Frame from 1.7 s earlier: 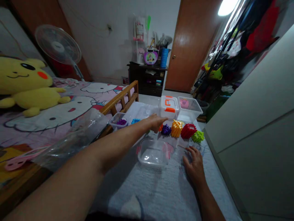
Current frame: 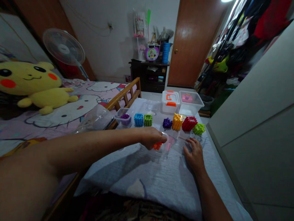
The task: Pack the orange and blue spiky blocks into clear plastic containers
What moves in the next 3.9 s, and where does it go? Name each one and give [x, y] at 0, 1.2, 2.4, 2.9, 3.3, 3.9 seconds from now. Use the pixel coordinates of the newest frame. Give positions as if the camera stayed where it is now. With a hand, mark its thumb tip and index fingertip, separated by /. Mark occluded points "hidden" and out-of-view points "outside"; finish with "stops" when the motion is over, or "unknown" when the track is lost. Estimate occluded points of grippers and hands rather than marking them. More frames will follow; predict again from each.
orange spiky block: [158, 145] [157, 136] [154, 145] [154, 145] [153, 144] [150, 143]
clear container with pink latches: [155, 147] [155, 146] [151, 150] [151, 150] [151, 149] [149, 147]
left hand: [152, 148]/[161, 145] [157, 144]/[157, 133] [154, 148]/[155, 140] [154, 146]/[156, 138] [153, 147]/[154, 140] [142, 135]/[144, 130]
right hand: [184, 146]/[185, 140] [164, 150]/[168, 132] [152, 158]/[156, 147] [153, 158]/[157, 145] [154, 158]/[157, 144] [179, 149]/[182, 139]

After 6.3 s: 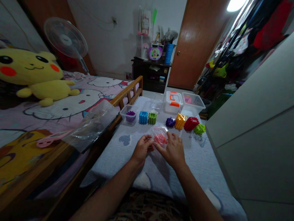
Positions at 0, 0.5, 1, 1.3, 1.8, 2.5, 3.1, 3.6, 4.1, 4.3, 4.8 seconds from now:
small clear lid with handle: [160, 136] [158, 138] [160, 140] [160, 140] [161, 141] [161, 141] [162, 140] [163, 141] [163, 142] [163, 142] [155, 138]
left hand: [154, 140]/[151, 138] [152, 137]/[150, 134] [151, 135]/[151, 127] [151, 132]/[147, 132] [154, 130]/[154, 136] [151, 130]/[152, 134] [151, 130]/[151, 131] [157, 137]/[162, 134] [159, 136]/[161, 134] [158, 134]/[160, 134] [154, 133]/[153, 134]
right hand: [156, 142]/[166, 133] [165, 142]/[166, 137] [164, 142]/[168, 140] [167, 138]/[169, 138] [172, 140]/[173, 137] [169, 142]/[171, 138] [169, 142]/[173, 137] [170, 143]/[170, 136] [170, 143]/[169, 136] [170, 143]/[170, 135] [174, 141]/[174, 138]

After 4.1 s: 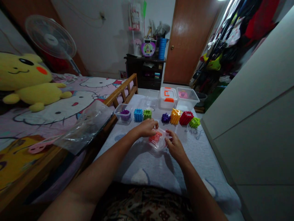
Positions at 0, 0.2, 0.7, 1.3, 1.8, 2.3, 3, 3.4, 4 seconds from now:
orange spiky block: [155, 137] [155, 137] [148, 135] [119, 130] [118, 130] stops
clear container with pink latches: [157, 141] [157, 141] [149, 139] [120, 134] [118, 132] [118, 133] [118, 131] [113, 128] [113, 128]
small clear lid with handle: [158, 138] [157, 138] [150, 134] [120, 129] [119, 127] [118, 128] [118, 127] [114, 125] [114, 125]
left hand: [154, 132]/[156, 130] [153, 131]/[155, 130] [148, 130]/[148, 131] [117, 125]/[117, 126] [113, 127]/[116, 127] [113, 125]/[113, 125] [114, 124]/[113, 123] [141, 115]/[142, 115] [154, 119]/[156, 118]
right hand: [165, 138]/[165, 131] [166, 138]/[165, 131] [169, 136]/[169, 133] [171, 138]/[172, 137] [171, 139]/[171, 138] [171, 139]/[171, 138] [170, 140]/[169, 139] [164, 133]/[161, 132] [164, 133]/[162, 134]

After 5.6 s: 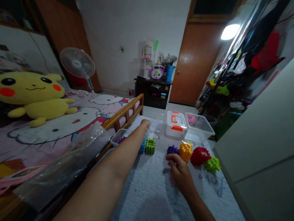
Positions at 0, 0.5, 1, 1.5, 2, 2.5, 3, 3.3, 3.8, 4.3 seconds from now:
clear rectangular container: [155, 128] [156, 126] [155, 121] [169, 154] [171, 212] [163, 214] [161, 219] [165, 218] [156, 207] [151, 204]
large clear rectangular lid: [155, 125] [156, 123] [155, 118] [170, 148] [170, 206] [164, 205] [162, 207] [180, 193] [200, 191] [207, 198]
right hand: [170, 161]/[165, 159] [159, 132]/[159, 125] [160, 130]/[158, 125] [195, 146]/[198, 144] [199, 200]/[198, 197] [184, 203]/[189, 179] outside/[163, 202] [199, 214]/[188, 197] [211, 203]/[199, 187] [197, 217]/[195, 203]

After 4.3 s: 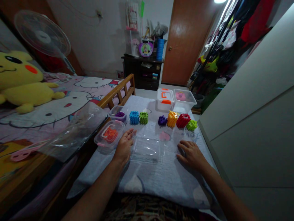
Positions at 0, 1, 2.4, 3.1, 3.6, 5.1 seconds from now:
clear rectangular container: [147, 150] [151, 146] [146, 144] stops
large clear rectangular lid: [186, 144] [182, 137] stops
blue spiky block: [134, 115] [134, 115] [134, 115] [132, 116] [132, 115] [142, 140]
left hand: [134, 144]/[133, 130] [133, 133]/[136, 129] [127, 131]/[133, 128] [127, 132]/[133, 129] [127, 132]/[133, 129] [132, 133]/[135, 128]
right hand: [178, 154]/[177, 148] [164, 138]/[165, 131] [143, 124]/[141, 108] [134, 121]/[133, 112] [134, 120]/[132, 111] [144, 146]/[142, 137]

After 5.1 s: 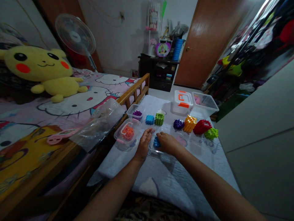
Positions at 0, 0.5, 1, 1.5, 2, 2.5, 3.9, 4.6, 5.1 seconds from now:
right hand: [159, 148]/[157, 139] [158, 149]/[157, 139] [167, 149]/[163, 138] [165, 148]/[162, 138] [151, 124]/[151, 114] [150, 125]/[148, 117] [150, 125]/[149, 117] [150, 122]/[147, 118] [149, 122]/[147, 115]

